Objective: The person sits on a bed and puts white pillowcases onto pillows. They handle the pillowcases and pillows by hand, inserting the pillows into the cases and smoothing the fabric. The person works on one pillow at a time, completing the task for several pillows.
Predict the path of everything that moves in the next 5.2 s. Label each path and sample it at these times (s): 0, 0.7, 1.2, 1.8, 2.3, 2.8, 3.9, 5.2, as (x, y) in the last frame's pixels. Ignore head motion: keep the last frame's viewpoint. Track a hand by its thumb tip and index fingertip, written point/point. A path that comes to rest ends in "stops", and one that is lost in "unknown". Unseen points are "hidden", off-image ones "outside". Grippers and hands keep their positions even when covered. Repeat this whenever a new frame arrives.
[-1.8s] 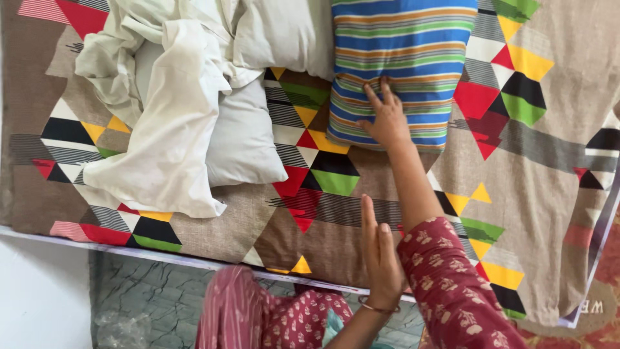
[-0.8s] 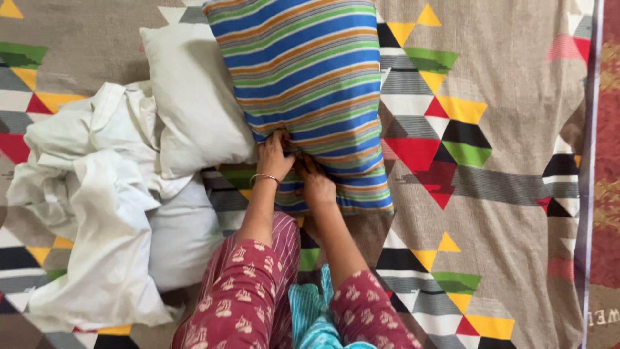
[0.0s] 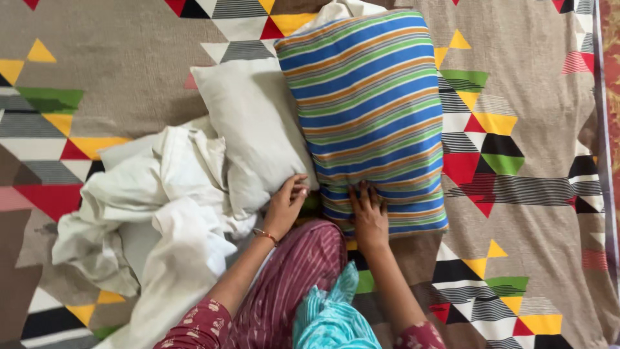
white pillowcase: (179, 267) (179, 267) (179, 267) (179, 267) (179, 267) (147, 285) (162, 207) (299, 176)
crumpled off-white pillowcase: (131, 189) (131, 189) (131, 189) (131, 189) (131, 189) (142, 185) (315, 237) (347, 267)
left hand: (307, 193)/(307, 178) (309, 192)/(317, 188) (303, 186)/(312, 185) (300, 175)/(313, 176) (294, 179)/(296, 172) (216, 204)/(189, 184) (52, 171)/(46, 142) (144, 163)/(143, 135)
right hand: (352, 218)/(352, 186) (366, 222)/(361, 188) (365, 231)/(360, 190) (327, 190)/(338, 158) (322, 179)/(330, 152) (235, 173)/(233, 149) (413, 120)/(439, 86) (342, 286)/(338, 269)

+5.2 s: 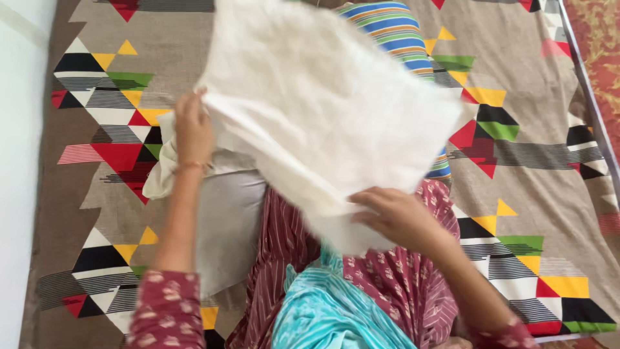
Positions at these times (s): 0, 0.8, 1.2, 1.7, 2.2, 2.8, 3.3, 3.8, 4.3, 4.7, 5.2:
white pillowcase: (325, 116) (264, 137) (260, 144) (259, 148) (138, 149) (283, 153) (296, 136) (280, 150) (286, 141) (300, 92) (259, 134)
crumpled off-white pillowcase: (174, 165) (174, 165) (174, 165) (174, 165) (174, 165) (174, 165) (174, 165) (386, 135) (350, 169) (472, 42) (101, 133)
left hand: (202, 108)/(206, 84) (313, 176)/(309, 165) (234, 176)/(249, 165) (290, 220)/(289, 197) (116, 84)/(120, 59) (249, 239)/(251, 232) (227, 244)/(231, 236) (277, 140)/(277, 127) (246, 67)/(244, 76) (286, 128)/(284, 126) (296, 173)/(295, 172)
right hand: (365, 216)/(361, 200) (316, 230)/(309, 215) (311, 250)/(313, 208) (335, 159)/(327, 127) (300, 190)/(289, 158) (372, 151)/(380, 135) (331, 172)/(335, 161) (357, 155)/(362, 138) (367, 156)/(366, 148) (498, 45)/(545, 28) (165, 175)/(102, 120)

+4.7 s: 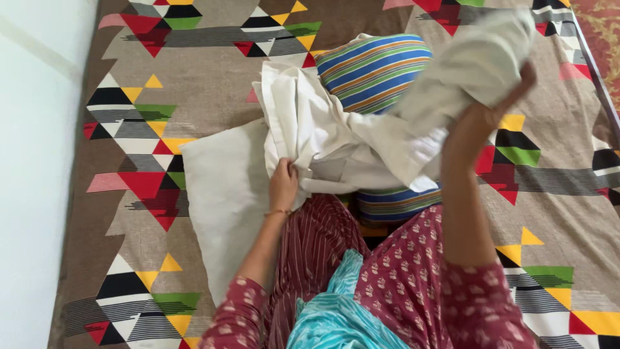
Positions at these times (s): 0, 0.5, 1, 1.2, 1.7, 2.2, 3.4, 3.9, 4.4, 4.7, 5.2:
white pillowcase: (305, 131) (271, 169) (260, 156) (287, 136) (340, 187) (337, 198) (323, 191) (332, 201) (330, 210) (331, 220) (244, 66)
crumpled off-white pillowcase: (455, 87) (119, 187) (215, 213) (214, 178) (262, 116) (260, 125) (140, 213) stops
left hand: (293, 165)/(292, 163) (307, 206)/(306, 205) (314, 189)/(315, 186) (298, 172)/(299, 168) (303, 178)/(304, 171) (285, 151)/(278, 126) (307, 209)/(305, 203) (311, 185)/(299, 165) (309, 197)/(313, 186) (246, 200)/(229, 190) (52, 159)/(69, 169)
right hand: (490, 82)/(534, 64) (173, 224)/(118, 182) (274, 193)/(261, 175) (360, 136)/(354, 122) (390, 205)/(394, 194) (353, 166)/(355, 152) (423, 165)/(420, 158) (394, 188)/(395, 179) (395, 213)/(395, 201) (432, 216)/(431, 202) (446, 36)/(438, 12)

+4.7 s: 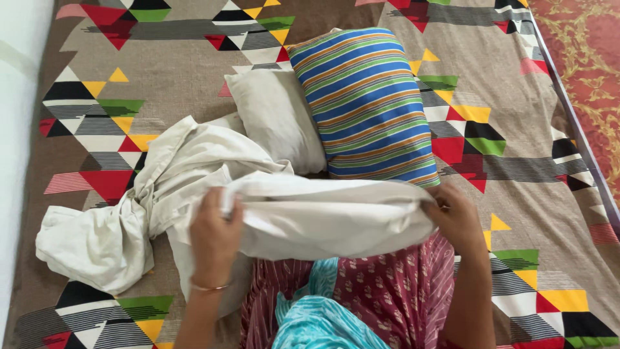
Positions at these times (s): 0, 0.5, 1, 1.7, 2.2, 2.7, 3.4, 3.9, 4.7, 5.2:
blue striped pillow: (366, 111) (366, 111) (366, 111) (376, 107) (485, 119) (368, 256) (388, 236) (399, 229) (412, 247) (407, 254)
white pillowcase: (325, 215) (246, 59) (285, 157) (275, 156) (271, 151) (262, 128) (267, 122) (272, 117) (274, 161) (265, 168)
left hand: (240, 197)/(222, 186) (38, 152)/(56, 163) (218, 194)/(215, 197) (292, 207)/(291, 198) (286, 189)/(283, 190) (306, 146)/(300, 143) (268, 177)/(261, 167) (271, 183)/(269, 176) (324, 243)/(321, 235) (367, 146)/(360, 124)
right hand: (419, 210)/(418, 197) (437, 38)/(430, 15) (367, 155)/(360, 146) (413, 116)/(419, 101) (548, 125)/(574, 100) (465, 257)/(459, 248) (425, 223)/(424, 197) (329, 222)/(307, 189) (363, 175)/(365, 166) (366, 202)/(393, 167)

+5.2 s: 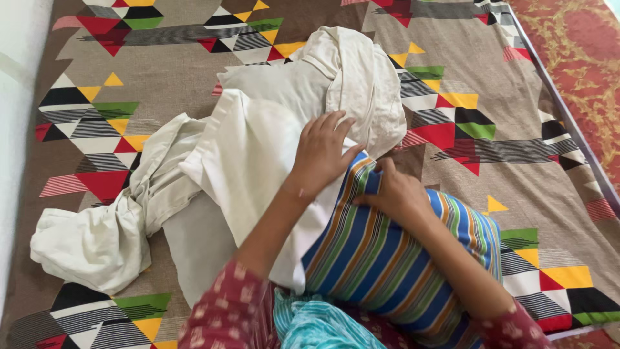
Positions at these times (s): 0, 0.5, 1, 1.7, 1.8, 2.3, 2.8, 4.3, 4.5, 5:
blue striped pillow: (397, 252) (408, 258) (414, 238) (411, 237) (414, 236) (421, 233) (417, 244) (412, 236) (412, 222) (413, 239)
white pillowcase: (257, 170) (285, 184) (312, 149) (313, 136) (313, 134) (287, 172) (288, 171) (337, 133) (337, 128) (332, 121)
left hand: (357, 147)/(350, 125) (433, 192)/(431, 188) (324, 219)/(304, 202) (338, 186)/(324, 169) (341, 179)/(329, 163) (346, 249)/(339, 239) (341, 223)/(335, 214) (323, 202)/(320, 202) (335, 191)/(324, 190) (349, 182)/(352, 168)
right hand: (356, 202)/(382, 168) (378, 174)/(383, 171) (356, 201)/(363, 181) (403, 204)/(390, 167) (397, 203)/(382, 171) (334, 229)/(323, 206) (366, 180)/(391, 169) (384, 183)/(395, 160) (339, 250)/(352, 202) (368, 206)/(373, 190)

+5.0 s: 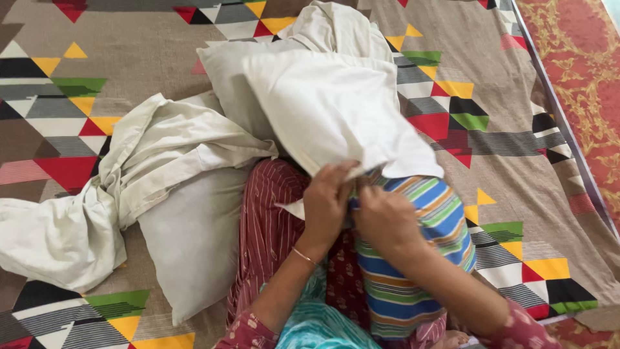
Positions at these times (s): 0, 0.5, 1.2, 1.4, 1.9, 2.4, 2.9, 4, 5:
blue striped pillow: (412, 238) (386, 246) (390, 239) (357, 239) (369, 241) (349, 222) (364, 198) (397, 232) (388, 240)
white pillowcase: (334, 111) (320, 142) (335, 141) (348, 136) (342, 137) (345, 124) (354, 112) (353, 129) (348, 143)
left hand: (350, 179)/(353, 163) (320, 227)/(322, 213) (300, 218)/(288, 198) (270, 194)/(266, 187) (324, 231)/(325, 210) (361, 224)/(365, 213) (334, 163)/(350, 153) (393, 207)/(388, 180) (317, 216)/(307, 213)
right hand: (366, 202)/(371, 186) (387, 186)/(380, 174) (450, 144)/(439, 137) (443, 178)/(446, 183) (425, 207)/(427, 203) (416, 203)/(424, 197) (419, 189)/(429, 186) (480, 207)/(479, 192) (389, 310)/(374, 257)

